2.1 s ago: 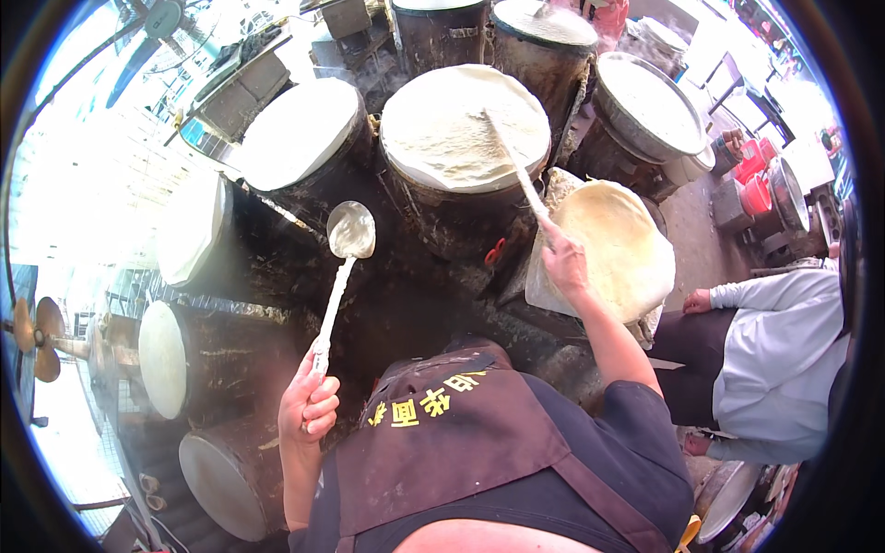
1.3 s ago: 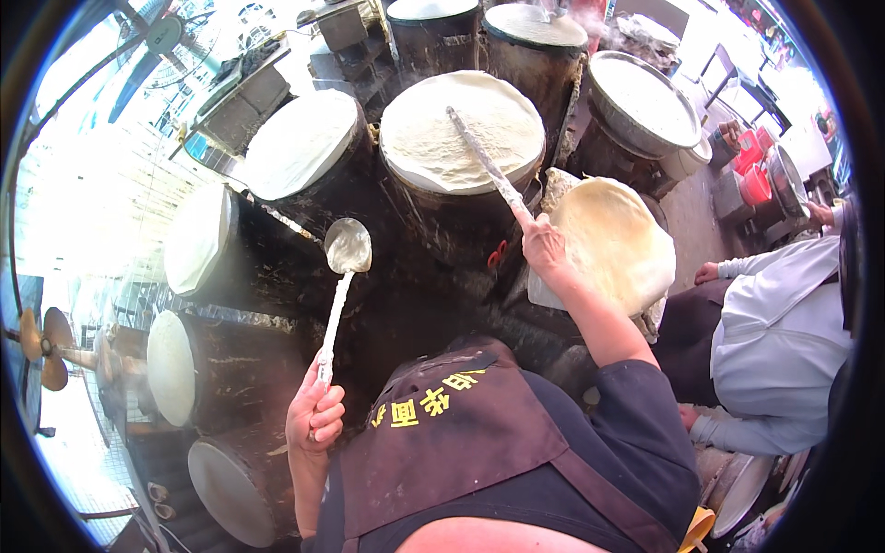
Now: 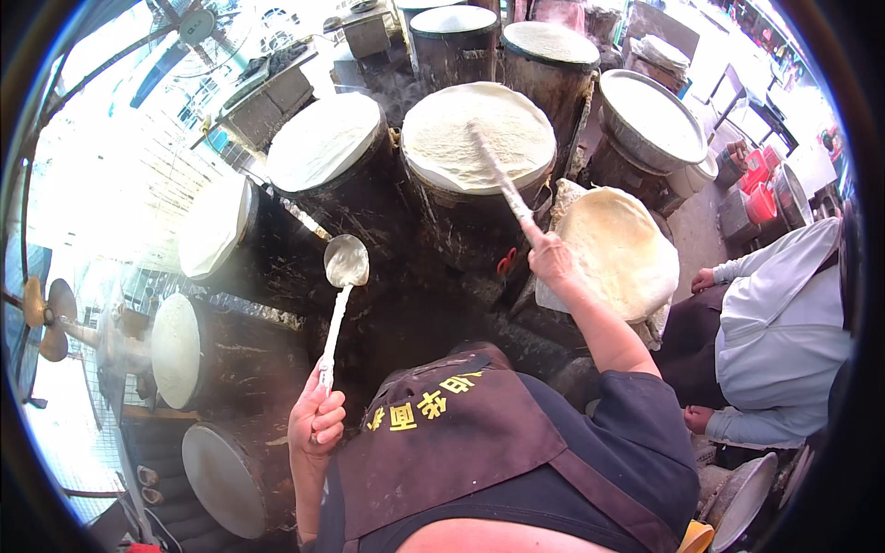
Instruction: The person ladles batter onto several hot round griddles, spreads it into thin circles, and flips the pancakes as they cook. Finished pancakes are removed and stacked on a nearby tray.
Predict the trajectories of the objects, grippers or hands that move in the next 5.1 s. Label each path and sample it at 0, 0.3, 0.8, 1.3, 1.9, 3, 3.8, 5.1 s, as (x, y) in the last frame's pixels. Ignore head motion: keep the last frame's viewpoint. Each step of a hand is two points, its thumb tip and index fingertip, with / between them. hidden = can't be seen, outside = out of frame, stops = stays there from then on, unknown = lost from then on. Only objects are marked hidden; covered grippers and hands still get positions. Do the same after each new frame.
batter-coated metal ladle: (340, 301) (332, 315) (298, 352) (226, 345) (215, 322) (242, 304) (216, 364) hidden
long flat spreading knife: (503, 181) (506, 175) (414, 220) (341, 298) (277, 269) (222, 232) (244, 223) (234, 227)
left hand: (316, 386)/(326, 360) (309, 398)/(319, 373) (294, 421)/(297, 395) (247, 398)/(239, 374) (239, 357)/(231, 346) (257, 349)/(254, 333) (239, 418)/(233, 402) unknown
right hand: (538, 252)/(526, 219) (531, 239)/(520, 208) (471, 288)/(458, 256) (402, 305)/(389, 296) (331, 253)/(325, 259) (288, 234)/(274, 239) (282, 225)/(263, 220) (270, 236)/(257, 225)

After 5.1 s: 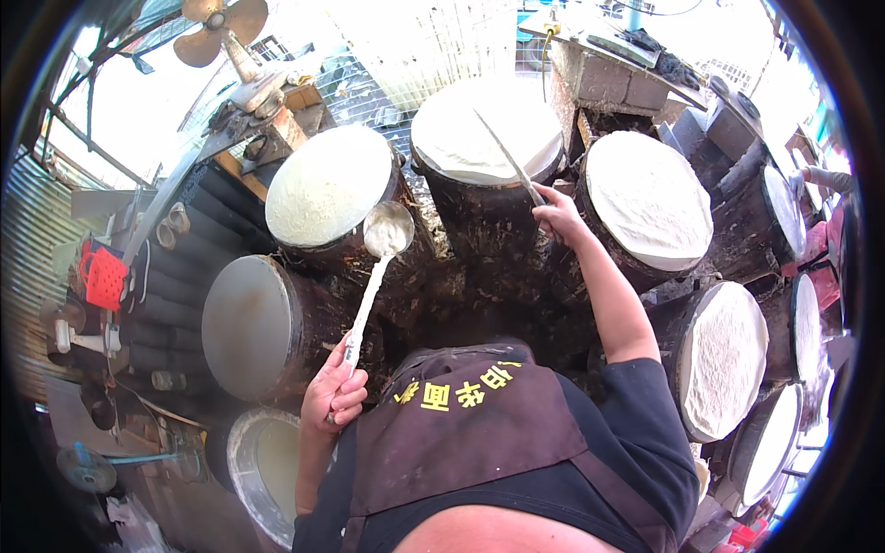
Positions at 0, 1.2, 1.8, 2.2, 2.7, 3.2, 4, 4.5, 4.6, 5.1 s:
batter-coated metal ladle: hidden (379, 297) (380, 307) (410, 310) (424, 336) (434, 361) (437, 355) (449, 351) stops
long flat spreading knife: (513, 160) (525, 185) (402, 273) (363, 388) (406, 404) (412, 421) (416, 413) (422, 404) (422, 405) (415, 415)
right hand: (536, 214)/(533, 184) (552, 246)/(545, 219) (457, 329)/(441, 298) (421, 358)/(410, 349) (499, 282)/(498, 282) (495, 268)/(501, 264) (549, 316)/(546, 318) (592, 300)/(590, 298) (592, 299)/(590, 298) (522, 293)/(520, 293)

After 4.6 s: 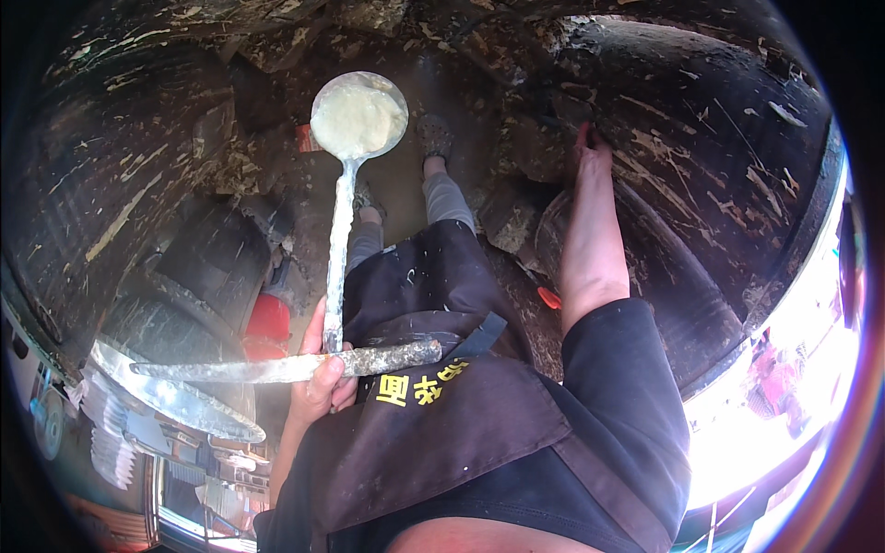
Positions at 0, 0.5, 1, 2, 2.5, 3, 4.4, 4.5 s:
batter-coated metal ladle: (343, 207) (339, 221) (302, 236) (310, 251) (465, 425) (562, 459) (487, 468) (487, 481)
long flat spreading knife: (290, 369) (281, 372) (278, 382) (292, 400) (343, 486) (410, 516) (327, 500) (327, 508)
thin round pancake: (690, 402) (690, 402) (690, 402) (690, 402) (690, 402) (681, 426) (535, 380) (540, 380)
left hand: (338, 361)/(323, 300) (339, 365)/(329, 304) (320, 367)/(314, 316) (318, 398)/(302, 341) (375, 488)/(369, 441) (433, 517)/(455, 485) (356, 498)/(374, 465) (369, 503)/(379, 471)
right hand: (596, 133)/(593, 128) (509, 74)/(505, 71) (307, 6)/outside (454, 182)/(461, 165) (661, 377)/(685, 385) (682, 395)/(692, 387) (517, 400)/(519, 405) (522, 401)/(525, 408)

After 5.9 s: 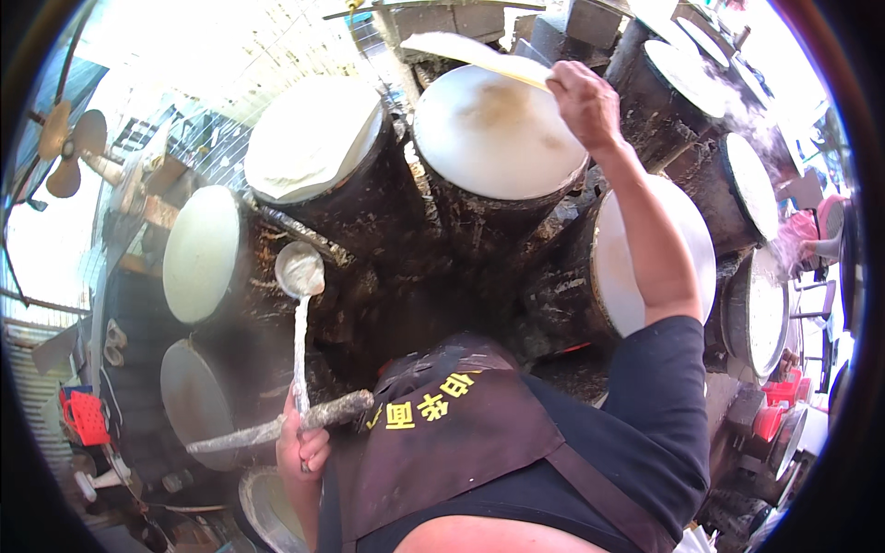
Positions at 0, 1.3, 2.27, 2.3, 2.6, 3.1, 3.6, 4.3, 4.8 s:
batter-coated metal ladle: (301, 329) (372, 373) (283, 427) (279, 424) (251, 411) (248, 393) (241, 394) (300, 409) (367, 460)
long flat spreading knife: (282, 426) (311, 454) (269, 493) (268, 494) (266, 493) (272, 480) (271, 485) (277, 485) (318, 539)
thin round pancake: (481, 58) (654, 416) (669, 436) (669, 436) (669, 436) (669, 436) (669, 436) (669, 436) hidden
thin round pancake: (312, 135) (312, 135) (312, 135) (312, 135) (312, 135) (306, 141) (299, 157) (530, 449) (683, 462)
left hand: (289, 410)/(291, 385) (315, 442)/(334, 421) (294, 484)/(288, 454) (291, 484)/(285, 454) (276, 477)/(268, 449) (272, 461)/(268, 441) (267, 468)/(262, 446) (279, 477)/(283, 451) (322, 533)/(331, 505)
right hand: (551, 80)/(557, 81) (658, 461)/(660, 460) (473, 323)/(461, 303) (459, 315)/(446, 296) (398, 210)/(374, 197) (361, 138)/(366, 141) (356, 175)/(353, 171) (535, 394)/(532, 388) (693, 487)/(698, 482)

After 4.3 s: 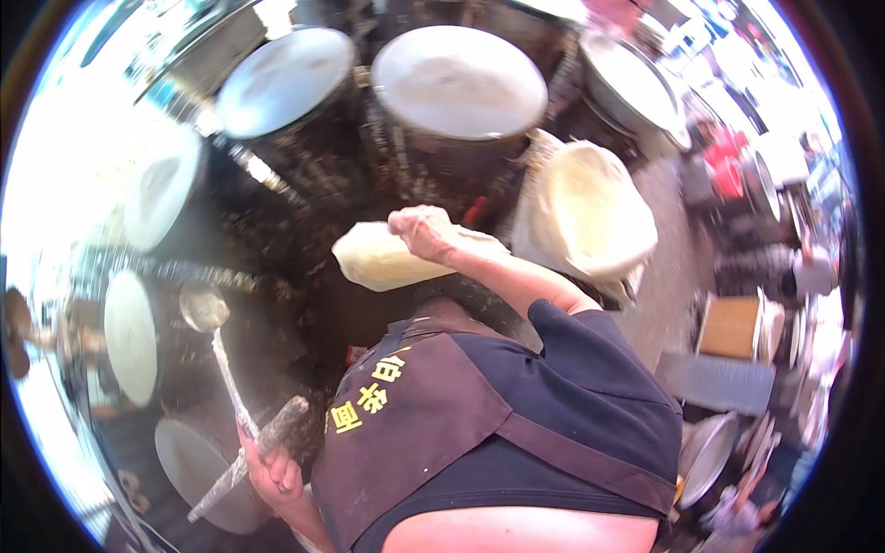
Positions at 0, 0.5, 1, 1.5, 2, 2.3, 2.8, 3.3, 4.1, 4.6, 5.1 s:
batter-coated metal ladle: (224, 362) (253, 329) (291, 297) (274, 320) (252, 530) outside (358, 521) (350, 528) (365, 520) outside outside
long flat spreading knife: (249, 459) (272, 465) (301, 428) (276, 473) (188, 409) (229, 423) (241, 460) (252, 484) (327, 476) (247, 545) (254, 508)
thin round pancake: (408, 254) (621, 211) (610, 233) (666, 222) hidden hidden hidden hidden hidden hidden hidden
left hand: (242, 445)/(237, 421) (263, 448)/(262, 413) (282, 414)/(317, 422) (310, 440)/(291, 402) (323, 540)/(285, 521) outside (402, 516)/(383, 516) (403, 534)/(379, 533) (394, 527)/(386, 513) outside outside
right hand: (404, 231)/(400, 229) (668, 238)/(669, 232) (657, 261)/(667, 257) (387, 380)/(335, 348) (323, 401)/(288, 398) (331, 394)/(306, 393) (314, 430)/(298, 426) (315, 457)/(300, 456) (340, 421)/(322, 441) (275, 474)/(258, 486) (274, 473)/(265, 475)

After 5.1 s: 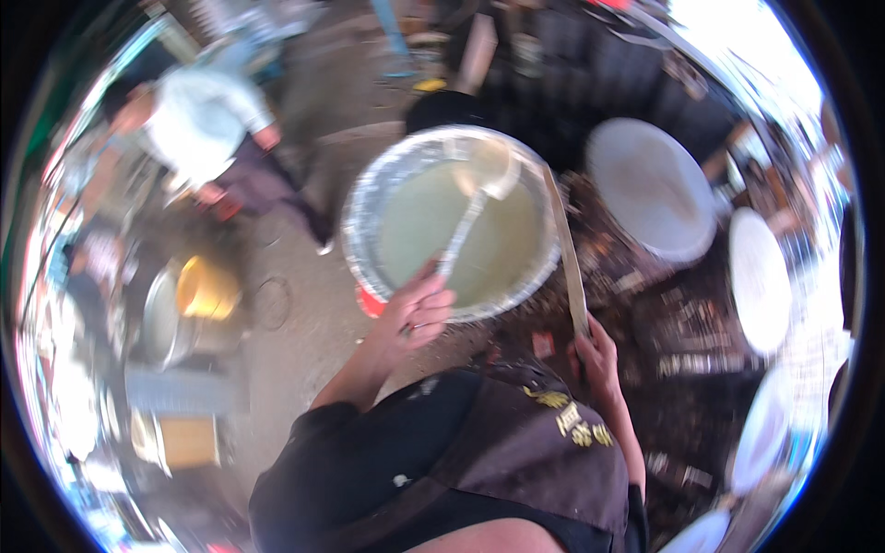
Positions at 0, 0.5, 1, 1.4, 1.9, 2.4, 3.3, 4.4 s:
batter-coated metal ladle: (469, 218) (548, 212) (688, 186) (683, 135) (583, 107) (461, 163) (432, 158) (483, 184)
long flat spreading knife: (571, 263) (593, 257) (714, 238) (701, 242) (693, 227) (680, 196) (688, 184) (645, 168)
left hand: (439, 278)/(450, 253) (506, 256)/(518, 232) (672, 212)/(667, 202) (651, 162)/(659, 142) (559, 172)/(553, 156) (446, 227)/(449, 216) (413, 237)/(426, 220) (480, 269)/(485, 251)
right hand: (579, 338)/(581, 312) (604, 354)/(616, 326) (701, 310)/(718, 282) (687, 303)/(703, 279) (675, 280)/(689, 263) (674, 253)/(683, 234) (683, 232)/(688, 210) (675, 222)/(672, 199)

